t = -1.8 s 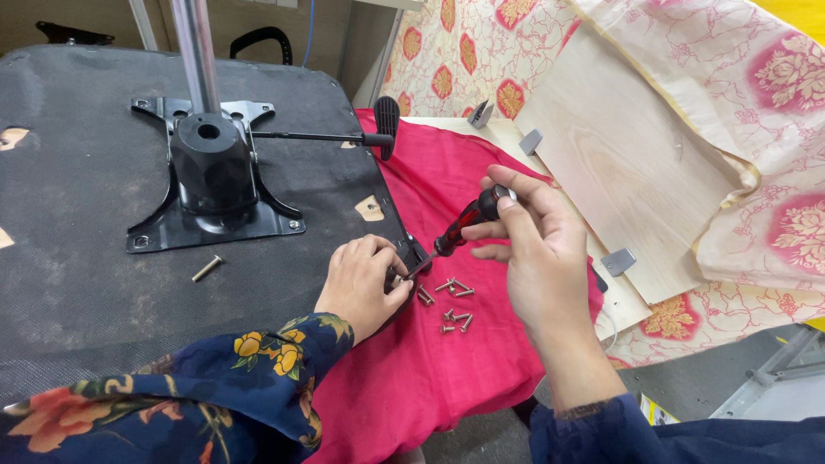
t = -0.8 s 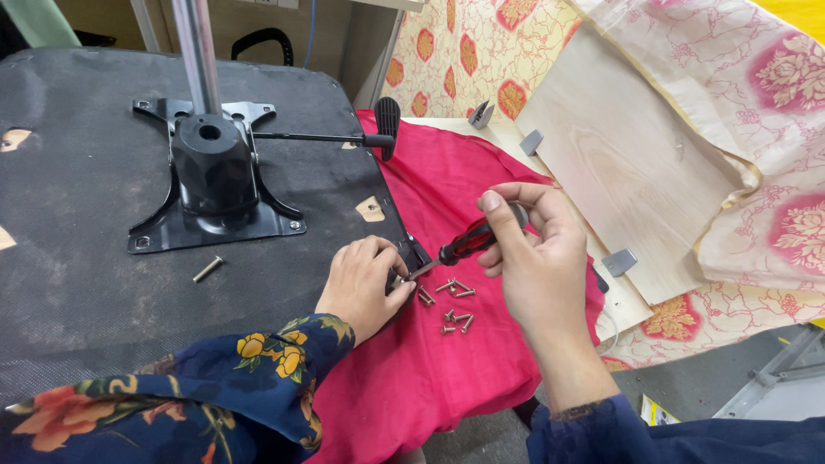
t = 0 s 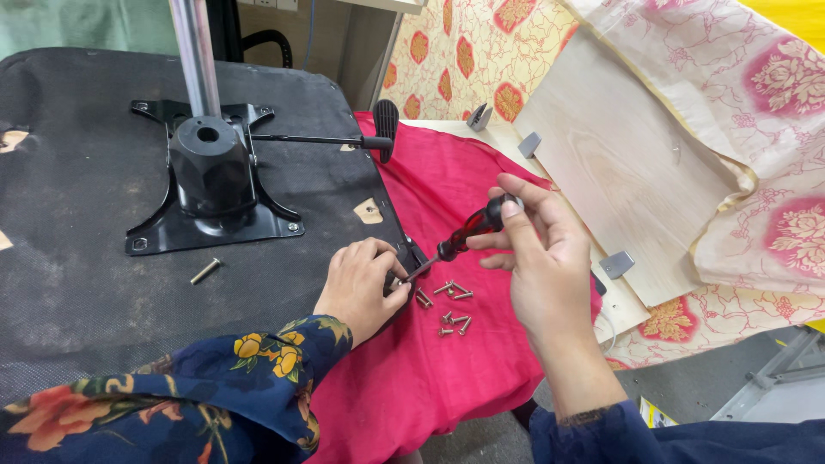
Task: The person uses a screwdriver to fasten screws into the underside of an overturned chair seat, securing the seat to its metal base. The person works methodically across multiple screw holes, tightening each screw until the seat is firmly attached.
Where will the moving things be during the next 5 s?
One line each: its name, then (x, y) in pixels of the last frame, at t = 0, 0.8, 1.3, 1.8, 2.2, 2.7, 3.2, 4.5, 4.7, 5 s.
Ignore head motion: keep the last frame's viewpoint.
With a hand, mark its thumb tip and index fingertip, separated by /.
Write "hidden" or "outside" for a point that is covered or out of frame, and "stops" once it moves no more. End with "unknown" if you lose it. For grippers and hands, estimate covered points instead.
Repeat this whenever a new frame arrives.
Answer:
red and black screwdriver: (468, 232) (451, 245) (453, 247) (459, 264) (449, 250) (452, 249) (459, 254) (450, 257) (444, 243) (450, 255)
right hand: (507, 201)/(500, 183) (478, 211)/(484, 208) (497, 221)/(490, 198) (484, 227)/(502, 230) (478, 221)/(489, 213) (500, 216)/(495, 198) (488, 216)/(495, 213) (477, 217)/(492, 216) (481, 214)/(482, 196) (477, 218)/(498, 216)

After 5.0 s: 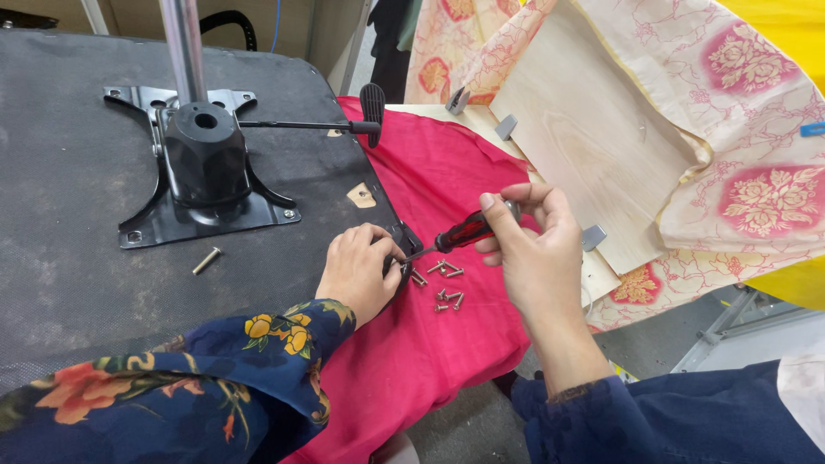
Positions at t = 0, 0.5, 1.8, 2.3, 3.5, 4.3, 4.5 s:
red and black screwdriver: (463, 233) (461, 234) (462, 230) (507, 267) (497, 293) (451, 224) (461, 221)
silver screw: (419, 276) (419, 276) (419, 276) (419, 276) (439, 259) (368, 180) (370, 182)
left hand: (397, 265)/(397, 260) (396, 265)/(398, 259) (406, 292)/(386, 229) (409, 282)/(394, 237) (448, 254)/(444, 247) (371, 185)/(369, 178) (374, 188)/(371, 181)
right hand: (490, 196)/(506, 194) (483, 200)/(502, 201) (475, 206)/(492, 200) (547, 263)/(544, 272) (518, 298)/(508, 287) (469, 230)/(475, 220) (474, 227)/(487, 217)

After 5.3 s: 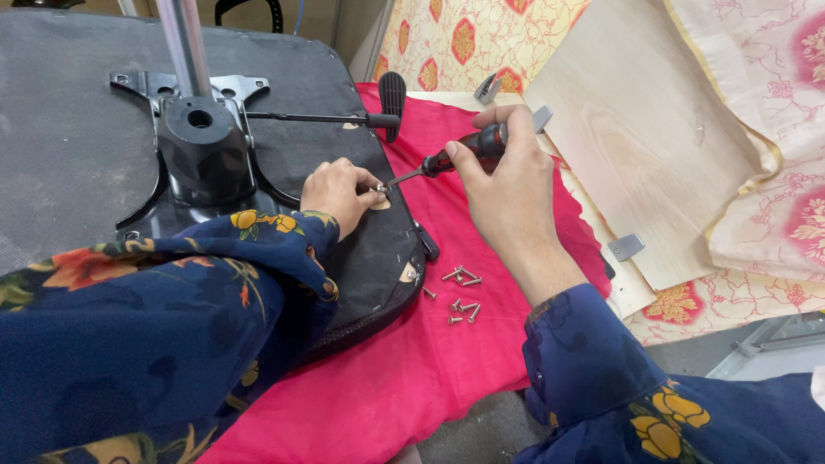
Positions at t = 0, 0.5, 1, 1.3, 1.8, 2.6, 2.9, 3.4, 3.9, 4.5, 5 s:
red and black screwdriver: (449, 157) (433, 145) (423, 132) (419, 128) (410, 135) (426, 121) (425, 117) (423, 119) stops
left hand: (387, 197)/(381, 187) (385, 201)/(380, 189) (384, 209)/(380, 171) (383, 221)/(377, 176) (380, 223)/(380, 183) (387, 197)/(380, 182) (386, 194)/(383, 182) (389, 199)/(386, 179) (388, 191)/(382, 184) (382, 192)/(395, 175) (385, 189)/(377, 180)
right hand: (453, 145)/(482, 126) (453, 111)/(467, 93) (444, 73)/(437, 56) (432, 83)/(424, 63) (417, 87)/(405, 74) (441, 66)/(442, 64) (444, 69)/(434, 46) (441, 71)/(429, 52) (442, 67)/(425, 45) (441, 74)/(431, 47) (438, 71)/(433, 39)

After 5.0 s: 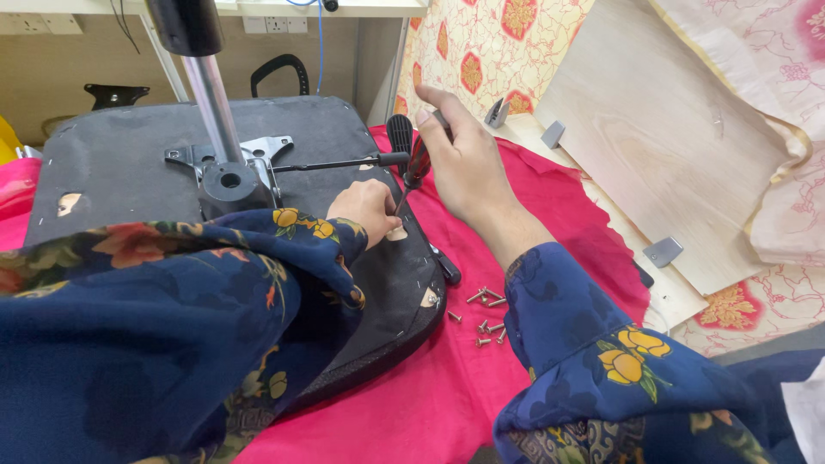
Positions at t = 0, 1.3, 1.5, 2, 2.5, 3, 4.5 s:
right hand: (427, 115)/(420, 88) (419, 107)/(411, 93) (418, 117)/(413, 97) (428, 124)/(416, 95) (439, 109)/(438, 73) (436, 113)/(432, 82) (424, 119)/(422, 103)

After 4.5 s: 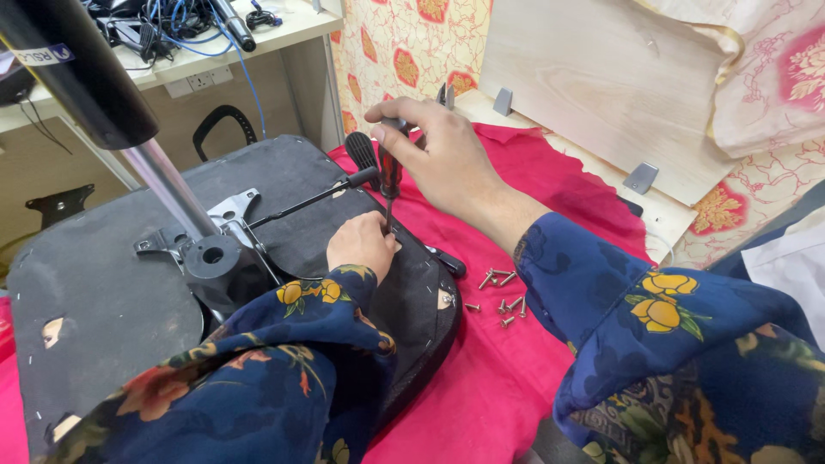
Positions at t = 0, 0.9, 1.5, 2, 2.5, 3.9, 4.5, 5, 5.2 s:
right hand: (385, 132)/(377, 117) (367, 128)/(375, 113) (382, 135)/(401, 134) (381, 133)/(374, 107) (390, 118)/(378, 103) (393, 116)/(375, 101) (398, 121)/(376, 110) (399, 120)/(378, 104) (396, 118)/(380, 101)

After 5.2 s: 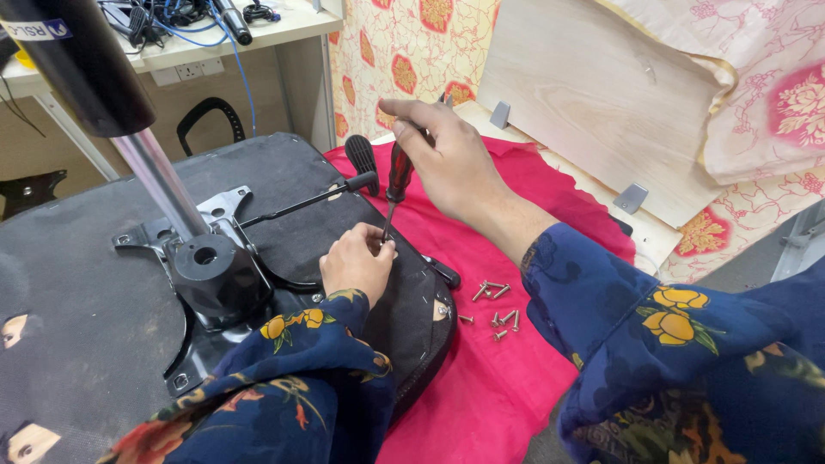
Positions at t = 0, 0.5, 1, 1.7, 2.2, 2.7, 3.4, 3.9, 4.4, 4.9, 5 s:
red and black screwdriver: (398, 175) (400, 175) (404, 173) (395, 178) (463, 197) (412, 265) (464, 293) (447, 297) (458, 257) (433, 270) (433, 272)
right hand: (406, 125)/(390, 107) (409, 125)/(388, 101) (418, 126)/(401, 95) (386, 137)/(388, 127) (479, 178)/(476, 183) (414, 294)/(415, 276) (438, 278)/(454, 305) (435, 279)/(429, 315) (446, 235)/(436, 269) (419, 257)/(412, 283) (419, 258)/(412, 285)

